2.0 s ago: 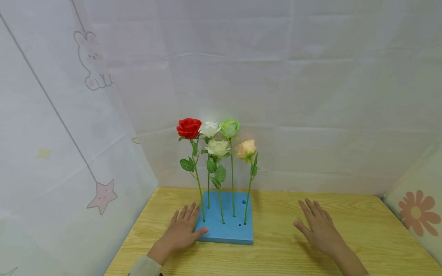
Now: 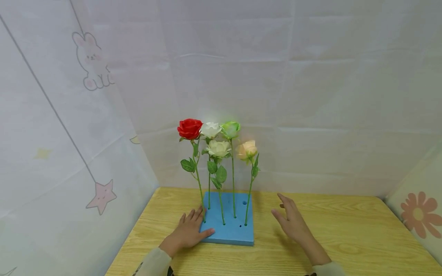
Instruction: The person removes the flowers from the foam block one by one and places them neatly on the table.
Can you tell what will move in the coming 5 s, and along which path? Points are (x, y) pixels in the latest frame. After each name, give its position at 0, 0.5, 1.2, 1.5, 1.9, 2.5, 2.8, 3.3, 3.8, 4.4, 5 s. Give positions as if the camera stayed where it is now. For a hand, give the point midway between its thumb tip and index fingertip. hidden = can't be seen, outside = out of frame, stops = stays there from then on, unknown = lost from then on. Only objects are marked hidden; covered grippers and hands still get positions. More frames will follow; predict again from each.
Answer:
right hand: (269, 202) (263, 199) (256, 196) (252, 196) (250, 195) (245, 195) (243, 196) (242, 196) (240, 198) (239, 199) (240, 194)

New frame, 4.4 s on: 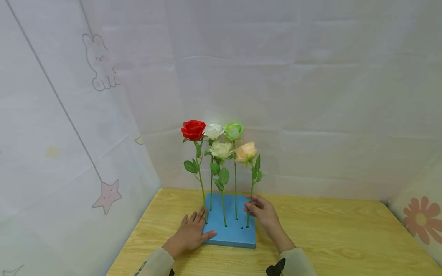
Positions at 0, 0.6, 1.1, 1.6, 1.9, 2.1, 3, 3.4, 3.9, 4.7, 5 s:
peach artificial rose: (253, 179) (256, 174) (260, 174) (268, 177) (273, 180) (276, 182) (299, 189) (310, 191) (323, 196) (341, 205) (348, 208)
right hand: (241, 201) (242, 196) (246, 197) (254, 200) (260, 203) (263, 204) (286, 214) (297, 215) (312, 219) (334, 230) (340, 233)

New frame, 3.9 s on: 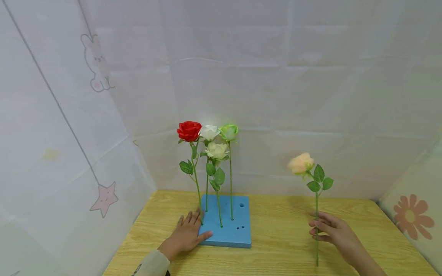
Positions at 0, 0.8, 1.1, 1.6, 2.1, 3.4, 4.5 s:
peach artificial rose: (317, 194) (334, 203) (341, 206) (350, 212) (355, 219) (355, 224) (355, 226)
right hand: (307, 217) (328, 227) (334, 229) (347, 236) (351, 244) (354, 250) (346, 230)

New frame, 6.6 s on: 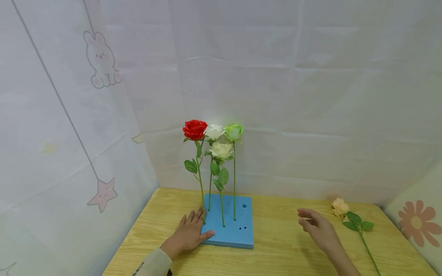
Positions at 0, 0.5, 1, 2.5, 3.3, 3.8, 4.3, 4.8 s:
right hand: (291, 214) (278, 211) (267, 210) (245, 208) (234, 205) (228, 203) (223, 200) (219, 200)

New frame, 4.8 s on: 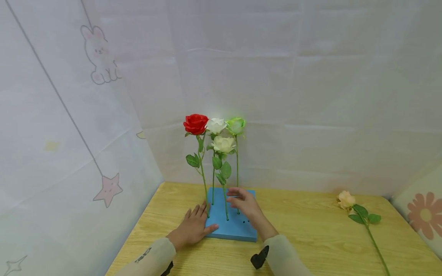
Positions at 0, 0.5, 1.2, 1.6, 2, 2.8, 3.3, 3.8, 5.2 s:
cream artificial rose: (223, 173) (223, 173) (223, 174) (223, 175) (222, 174) (228, 169) (233, 170) (245, 172) (281, 183)
right hand: (222, 194) (219, 193) (217, 194) (216, 197) (215, 197) (220, 196) (225, 197) (233, 199) (268, 206)

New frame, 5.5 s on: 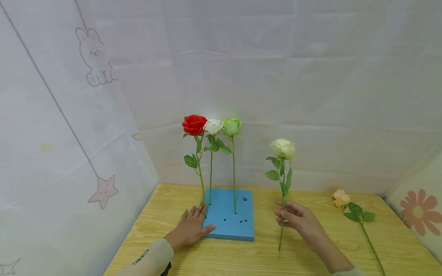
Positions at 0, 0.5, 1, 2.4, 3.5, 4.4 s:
cream artificial rose: (284, 185) (295, 191) (307, 198) (325, 213) (338, 223) (337, 224)
right hand: (273, 207) (287, 213) (299, 219) (322, 231) (332, 237) (338, 239)

